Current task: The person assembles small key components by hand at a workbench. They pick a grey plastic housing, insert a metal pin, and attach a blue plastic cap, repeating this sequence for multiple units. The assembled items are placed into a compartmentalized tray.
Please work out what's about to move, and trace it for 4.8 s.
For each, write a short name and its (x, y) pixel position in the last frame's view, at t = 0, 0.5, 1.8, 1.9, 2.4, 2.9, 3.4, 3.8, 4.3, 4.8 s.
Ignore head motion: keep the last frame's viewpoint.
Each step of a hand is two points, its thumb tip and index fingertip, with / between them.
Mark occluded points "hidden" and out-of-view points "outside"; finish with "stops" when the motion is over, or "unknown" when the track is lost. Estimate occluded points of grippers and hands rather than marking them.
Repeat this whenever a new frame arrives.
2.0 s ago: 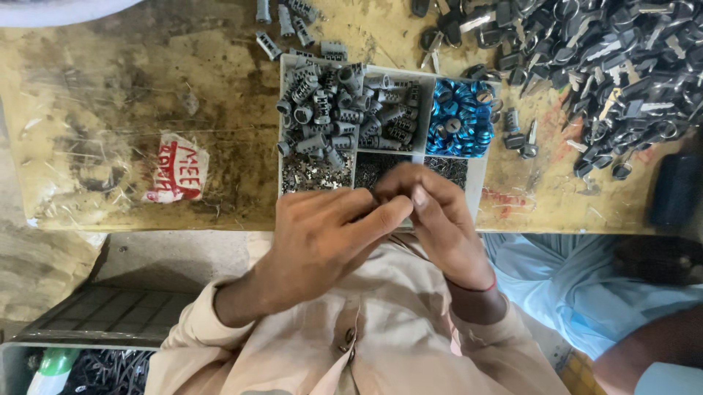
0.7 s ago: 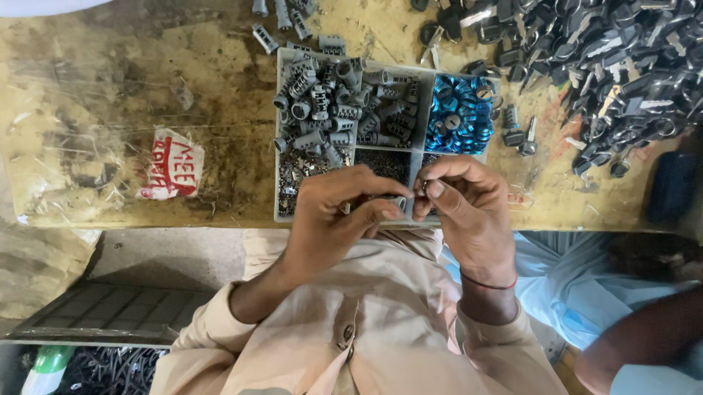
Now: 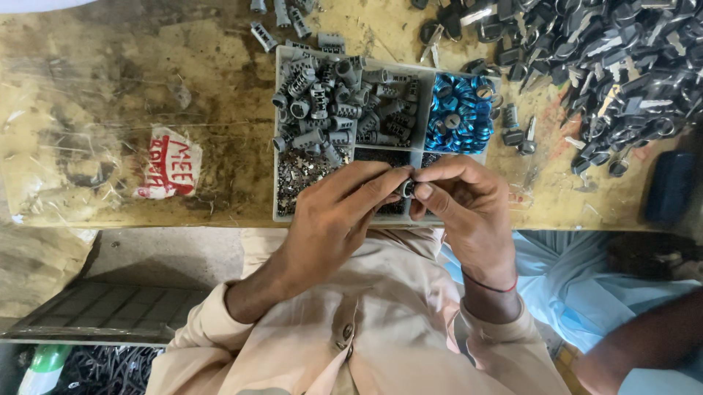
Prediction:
small metal pin: (414, 183) hidden hidden hidden hidden hidden hidden hidden (419, 200) hidden
left hand: (380, 199)/(405, 168) (367, 206)/(398, 178) (362, 219)/(388, 182) (359, 220)/(388, 178) (377, 198)/(387, 165) (392, 207)/(404, 178) (389, 211)/(402, 181) (388, 209)/(392, 187) (394, 215)/(401, 175) (386, 213)/(401, 174)
right hand: (423, 190)/(423, 177) (415, 197)/(422, 177) (410, 199)/(419, 173) (411, 198)/(430, 161) (398, 220)/(410, 183) (424, 193)/(446, 142) (421, 197)/(444, 152) (419, 198)/(422, 188) (428, 201)/(426, 187) (420, 200)/(427, 187)

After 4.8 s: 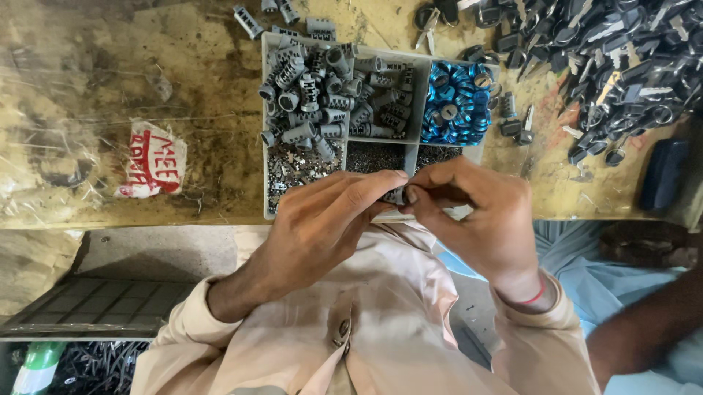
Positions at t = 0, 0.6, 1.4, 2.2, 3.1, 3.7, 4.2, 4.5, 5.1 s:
shiny blue cap: hidden hidden (420, 202) (400, 199) hidden hidden hidden hidden hidden
grey lock cylinder with black keys: (513, 120) (513, 120) (513, 120) (513, 120) (404, 162) hidden hidden hidden hidden
grey plastic lock housing: hidden hidden hidden hidden hidden hidden outside (406, 193) (401, 186)
left hand: (381, 208)/(397, 169) (378, 192)/(375, 183) (388, 227)/(399, 215) (394, 206)/(399, 188) (393, 211)/(391, 197) (401, 214)/(377, 216) (394, 202)/(381, 183) (398, 205)/(399, 165) (395, 200)/(402, 168)
right hand: (416, 194)/(423, 180) (469, 162)/(460, 140) (436, 210)/(431, 197) (544, 153)/(537, 125) (411, 214)/(445, 197) outside outside (414, 172)/(391, 170) (421, 198)/(425, 185)

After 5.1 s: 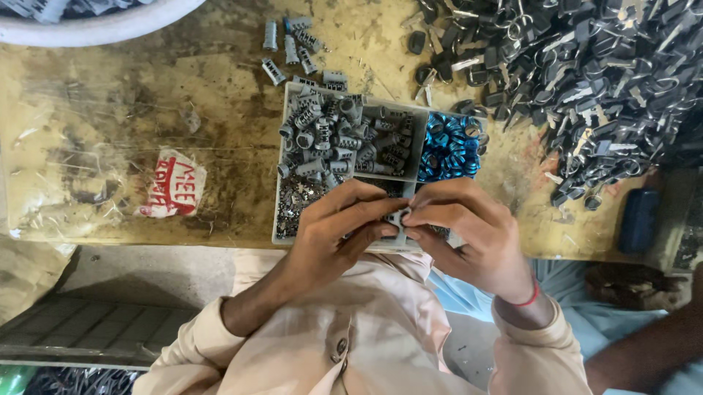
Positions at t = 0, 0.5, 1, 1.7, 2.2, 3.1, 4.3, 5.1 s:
grey housing with blue cap: (295, 23) (295, 23) (320, 32) (402, 222) (398, 223) hidden hidden hidden
grey plastic lock housing: hidden hidden hidden hidden hidden hidden (336, 13) (401, 205)
left hand: (392, 230)/(400, 201) (400, 229)/(402, 218) (399, 230)/(401, 210) (398, 229)/(399, 206) (389, 227)/(404, 204) (411, 185)/(393, 152) (404, 228)/(405, 211) (391, 217)/(401, 186)
right hand: (416, 229)/(421, 217) (372, 59)/(369, 54) (324, 36)/(318, 28) (407, 235)/(419, 212) (434, 149)/(437, 134) (420, 150)/(422, 138) (336, 31)/(337, 10) (415, 215)/(416, 199)

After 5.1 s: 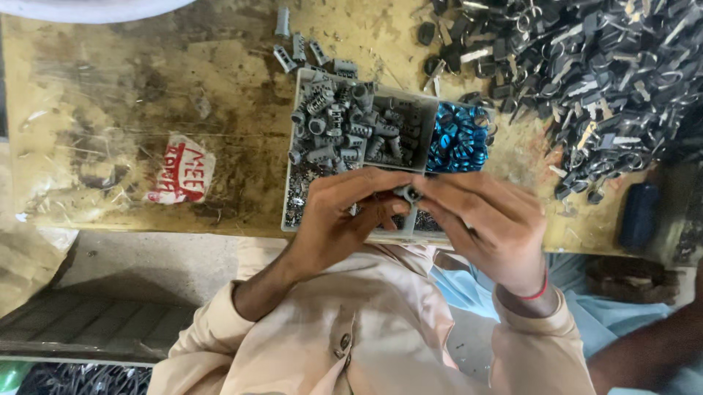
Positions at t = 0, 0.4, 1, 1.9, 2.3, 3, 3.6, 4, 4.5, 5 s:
grey plastic lock housing: (409, 194) (408, 198) (404, 190) (402, 215) (419, 207) (408, 211) (398, 216) (407, 217) (406, 217) hidden
shiny blue cap: hidden hidden hidden hidden (426, 212) (415, 215) (404, 218) (414, 218) (411, 218) hidden
black-headed keys on a ring: hidden hidden hidden hidden hidden hidden (564, 100) (566, 159) (438, 220) hidden
left hand: (398, 207)/(409, 176) (401, 209)/(412, 182) (397, 199)/(406, 171) (400, 221)/(403, 205) (400, 239)/(411, 221) (398, 233)/(410, 209) (395, 224)/(406, 204) (404, 224)/(416, 202) (391, 225)/(411, 199) (404, 219)/(413, 179)
right hand: (423, 205)/(425, 188) (436, 205)/(419, 193) (433, 205)/(425, 199) (453, 150)/(456, 138) (444, 214)/(439, 202) (408, 228)/(416, 193) (579, 111)/(577, 104) (571, 147)/(569, 147) (453, 220)/(441, 199) (512, 178)/(537, 149)

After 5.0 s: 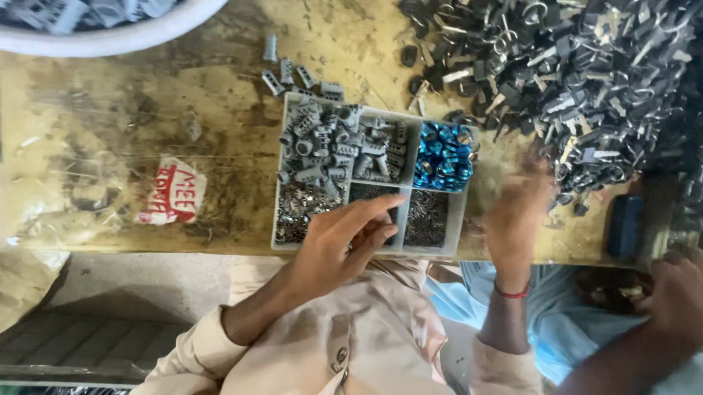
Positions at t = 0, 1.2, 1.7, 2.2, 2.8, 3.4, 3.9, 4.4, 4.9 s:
left hand: (394, 233)/(401, 194) (406, 293)/(404, 278) (398, 271)/(398, 264) (402, 271)/(400, 262) (409, 292)/(403, 278) (418, 324)/(410, 301) (413, 323)/(409, 303) (395, 266)/(395, 260) (396, 268)/(392, 261)
right hand: (500, 191)/(522, 162) (387, 157)/(392, 149) (403, 47)/(399, 41) (337, 30)/(338, 15) (381, 117)/(389, 113) (436, 191)/(440, 186) (425, 214)/(424, 204) (405, 96)/(399, 88) (368, 77)/(373, 72)

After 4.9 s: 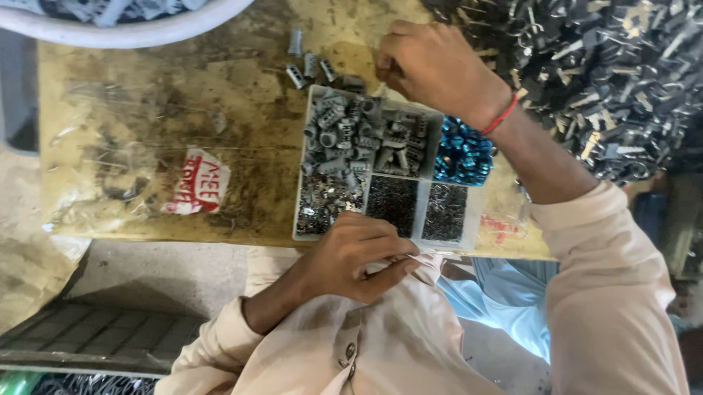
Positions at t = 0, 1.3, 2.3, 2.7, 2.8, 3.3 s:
left hand: (414, 262)/(410, 255) (409, 286)/(409, 269) (411, 284)/(409, 268) (387, 319)/(391, 299) (382, 309)/(388, 290) (321, 329)/(328, 303)
right hand: (386, 72)/(392, 67) (403, 219)/(395, 199) (433, 200)/(434, 174) (438, 197)/(442, 165) (435, 199)/(439, 165) (434, 208)/(429, 182)

